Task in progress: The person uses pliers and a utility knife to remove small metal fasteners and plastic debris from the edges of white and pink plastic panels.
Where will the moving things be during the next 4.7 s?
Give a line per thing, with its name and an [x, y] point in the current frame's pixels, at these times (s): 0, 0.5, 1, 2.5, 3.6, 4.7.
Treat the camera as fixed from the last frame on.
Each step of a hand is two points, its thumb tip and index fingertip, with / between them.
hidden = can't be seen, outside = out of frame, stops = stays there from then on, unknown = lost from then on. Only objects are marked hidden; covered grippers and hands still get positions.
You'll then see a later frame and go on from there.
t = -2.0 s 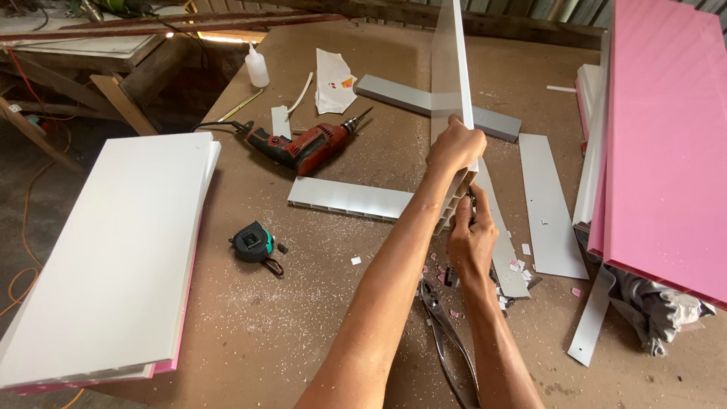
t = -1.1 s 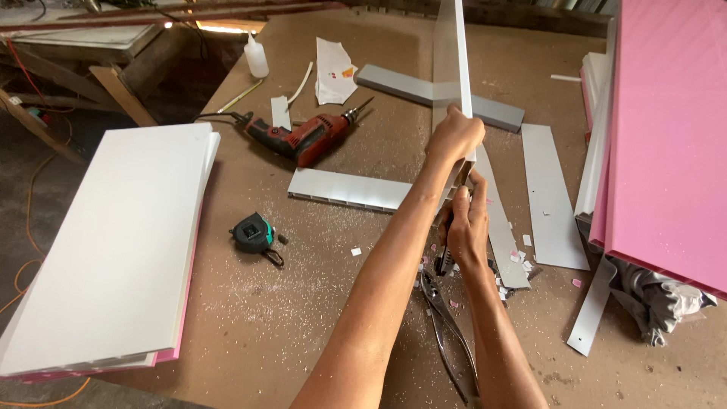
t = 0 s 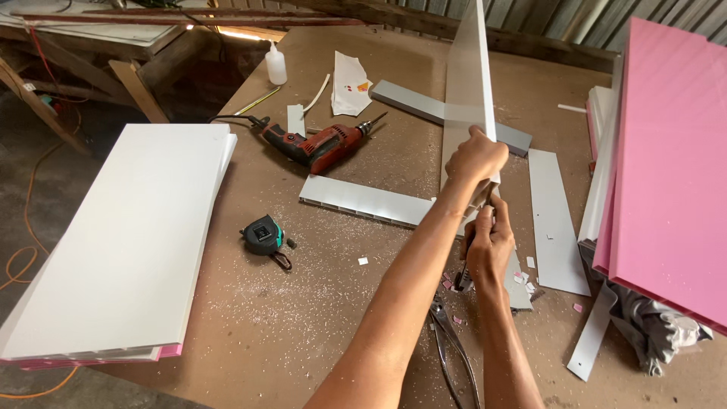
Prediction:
white hollow plastic panel: [470, 102] [466, 103] [466, 103] [468, 102] [471, 107] [447, 139]
silver utility knife with black grip: [474, 244] [452, 231] [467, 233] [471, 231] [551, 340] [578, 383]
left hand: [497, 162]/[480, 144] [492, 158]/[476, 143] [489, 162]/[473, 142] [491, 165]/[474, 143] [488, 174]/[472, 149] [423, 180]/[414, 147]
right hand: [492, 212]/[481, 200] [483, 209]/[475, 198] [481, 210]/[470, 197] [481, 211]/[478, 196] [484, 283]/[497, 273] [492, 266]/[505, 267]

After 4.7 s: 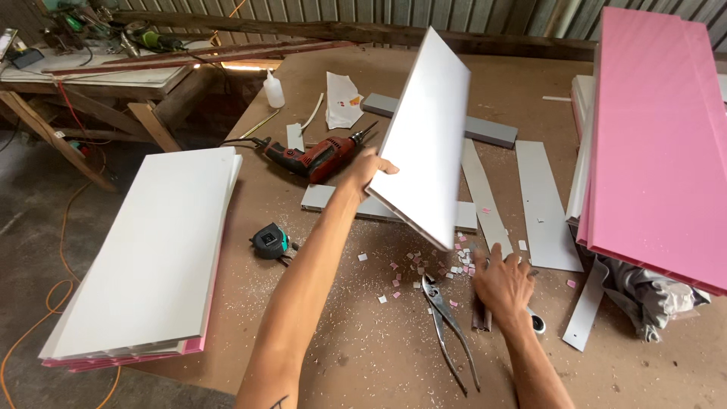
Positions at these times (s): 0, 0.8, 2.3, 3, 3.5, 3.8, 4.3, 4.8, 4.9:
white hollow plastic panel: [424, 139] [449, 160] [414, 122] [407, 128] [412, 122] [424, 116] [426, 112] [431, 108] [433, 110]
silver utility knife with black grip: [532, 318] [532, 318] [532, 318] [532, 318] [532, 318] [499, 279] [493, 265] [479, 249] [484, 251]
left hand: [404, 177]/[397, 149] [413, 211]/[415, 191] [406, 210]/[405, 212] [396, 214]/[400, 209] [418, 176]/[410, 165] [434, 176]/[419, 158] [433, 168]/[417, 153] [439, 167]/[422, 154] [444, 168]/[424, 154]
right hand: [479, 251]/[495, 253] [491, 241]/[484, 225] [395, 180]/[419, 169] [398, 191]/[403, 185] [478, 288]/[497, 263] [485, 286]/[498, 277] [451, 238]/[446, 208] [438, 226]/[438, 198] [438, 222]/[440, 195]

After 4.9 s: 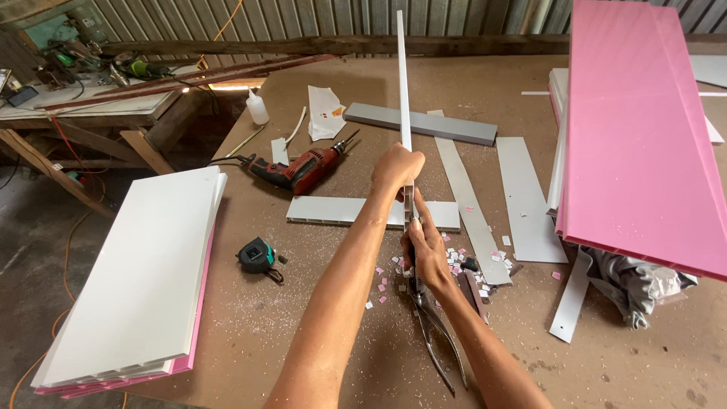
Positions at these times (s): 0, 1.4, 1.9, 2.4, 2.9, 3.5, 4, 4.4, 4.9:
silver utility knife with black grip: [413, 252] [378, 233] [384, 233] [369, 245] [361, 245] [354, 240] [389, 223] [409, 223] [416, 220]
left hand: [419, 172]/[402, 159] [423, 163]/[408, 156] [418, 163]/[407, 156] [423, 163]/[412, 155] [425, 164]/[412, 155] [425, 162]/[412, 155] [426, 158]/[412, 153] [429, 158]/[414, 151] [422, 157]/[405, 144]
right hand: [416, 225]/[417, 198] [413, 217]/[418, 193] [418, 220]/[427, 199] [424, 214]/[425, 199] [427, 217]/[428, 199] [426, 221]/[432, 199] [419, 222]/[423, 198] [425, 221]/[425, 199] [422, 221]/[420, 196]

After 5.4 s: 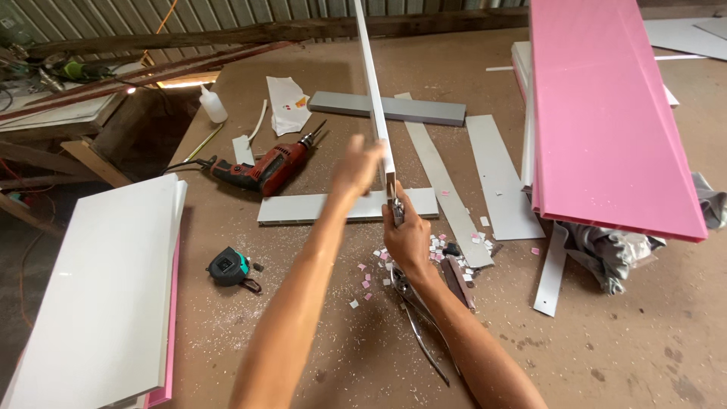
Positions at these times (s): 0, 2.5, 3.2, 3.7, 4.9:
left hand: [390, 149]/[364, 143] [245, 338]/[272, 293] [403, 155]/[384, 137] [400, 159]/[382, 139] [400, 151]/[384, 148]

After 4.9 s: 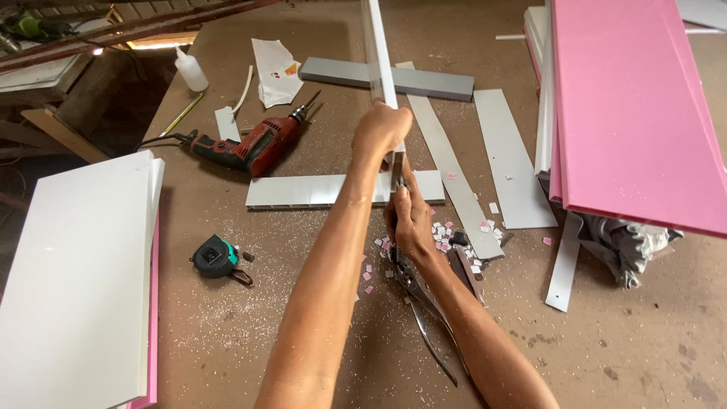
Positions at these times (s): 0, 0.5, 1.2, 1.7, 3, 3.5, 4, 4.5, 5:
white hollow plastic panel: [382, 82] [391, 77] [388, 77] [385, 78] [387, 62] [386, 67] [382, 84] [377, 67] [379, 70]
silver utility knife with black grip: [396, 218] [414, 212] [408, 213] [403, 220] [444, 288] [444, 288] [444, 288] [430, 260] [429, 242]
right hand: [405, 194]/[404, 165] [417, 198]/[416, 169] [415, 197]/[411, 171] [409, 192]/[409, 168] [706, 312]/[692, 319] outside [536, 408]/outside [417, 278]/[430, 249] [422, 232]/[414, 219]

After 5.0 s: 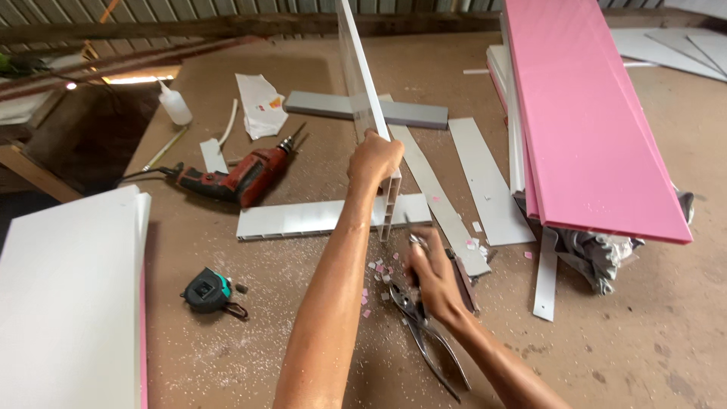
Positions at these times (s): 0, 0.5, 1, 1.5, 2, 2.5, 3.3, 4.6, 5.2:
white hollow plastic panel: [366, 105] [365, 112] [366, 113] [369, 109] [368, 107] [369, 113] [375, 148] [372, 129] [367, 117]
silver utility knife with black grip: [423, 261] [401, 239] [394, 241] [389, 228] [391, 232] [394, 242] [398, 241] [401, 235] [398, 231]
right hand: [416, 252]/[406, 240] [400, 214]/[400, 185] [394, 210]/[391, 183] [392, 209]/[395, 182] [399, 206]/[399, 183] [397, 205]/[392, 183] [397, 201]/[393, 178] [398, 202]/[391, 189] [390, 202]/[386, 185]

